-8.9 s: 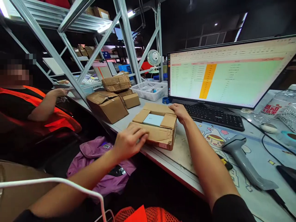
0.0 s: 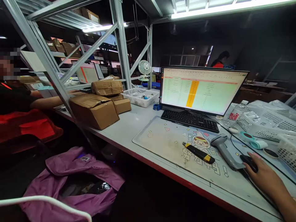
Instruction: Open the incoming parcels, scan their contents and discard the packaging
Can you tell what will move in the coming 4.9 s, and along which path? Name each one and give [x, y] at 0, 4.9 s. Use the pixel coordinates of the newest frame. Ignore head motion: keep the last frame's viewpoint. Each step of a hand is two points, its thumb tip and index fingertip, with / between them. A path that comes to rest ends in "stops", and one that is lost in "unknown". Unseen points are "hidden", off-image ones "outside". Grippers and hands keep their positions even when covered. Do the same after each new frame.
right hand: [245, 162]/[246, 155] [124, 140]/[127, 136]

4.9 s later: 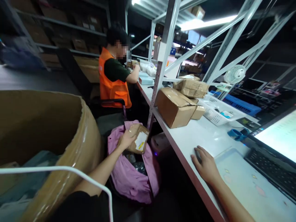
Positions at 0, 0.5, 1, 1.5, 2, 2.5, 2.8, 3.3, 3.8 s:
taped cardboard parcel with white and yellow label: [137, 139] [206, 168] outside [290, 197] [288, 200] [275, 196] [268, 190] [260, 185] [262, 186]
left hand: [135, 137]/[130, 132] [186, 172]/[173, 138] outside [284, 205]/[248, 152] [276, 212]/[246, 159] [261, 207]/[234, 157] [255, 207]/[232, 164] [251, 203]/[230, 168] [247, 198]/[228, 164]
right hand: [193, 155]/[193, 150] [232, 176]/[216, 147] unknown

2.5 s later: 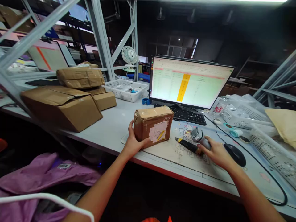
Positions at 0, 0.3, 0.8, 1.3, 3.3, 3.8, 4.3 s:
grey barcode scanner: [200, 138] [207, 141] [205, 138] hidden hidden hidden hidden
black and yellow utility knife: [187, 145] [187, 145] [187, 145] [187, 145] hidden hidden [174, 119]
left hand: [150, 137]/[133, 120] [148, 140]/[136, 125] [147, 139]/[137, 128] [145, 138]/[134, 127] [142, 140]/[126, 115] [147, 139]/[137, 120] [149, 138]/[140, 121]
right hand: [198, 144]/[201, 138] [206, 143]/[212, 139] [193, 120]/[194, 117] [183, 125]/[186, 123] unknown

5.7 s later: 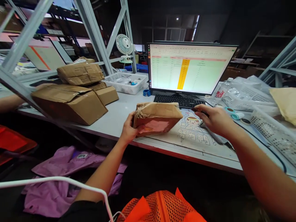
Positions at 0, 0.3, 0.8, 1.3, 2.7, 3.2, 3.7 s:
taped cardboard parcel with white and yellow label: [157, 118] [158, 125] [158, 125] [161, 127] [155, 123] [155, 125] [155, 121]
black and yellow utility knife: [203, 113] [191, 113] [191, 118] [190, 125] hidden [204, 134] [204, 134]
left hand: [146, 124]/[138, 111] [149, 132]/[142, 118] [150, 134]/[142, 122] [150, 134]/[143, 122] [139, 126]/[142, 109] [163, 112]/[160, 112] [159, 101]/[153, 107]
right hand: [195, 113]/[193, 112] [180, 109]/[183, 114] [179, 114]/[183, 119] [182, 127]/[187, 133] [191, 128]/[191, 124] [165, 123]/[165, 116] [168, 123]/[165, 116]

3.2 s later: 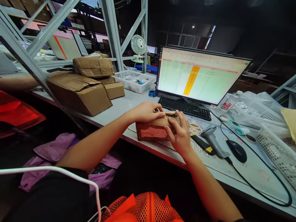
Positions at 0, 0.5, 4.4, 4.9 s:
left hand: [166, 114]/[163, 114] [163, 103]/[157, 108] unknown

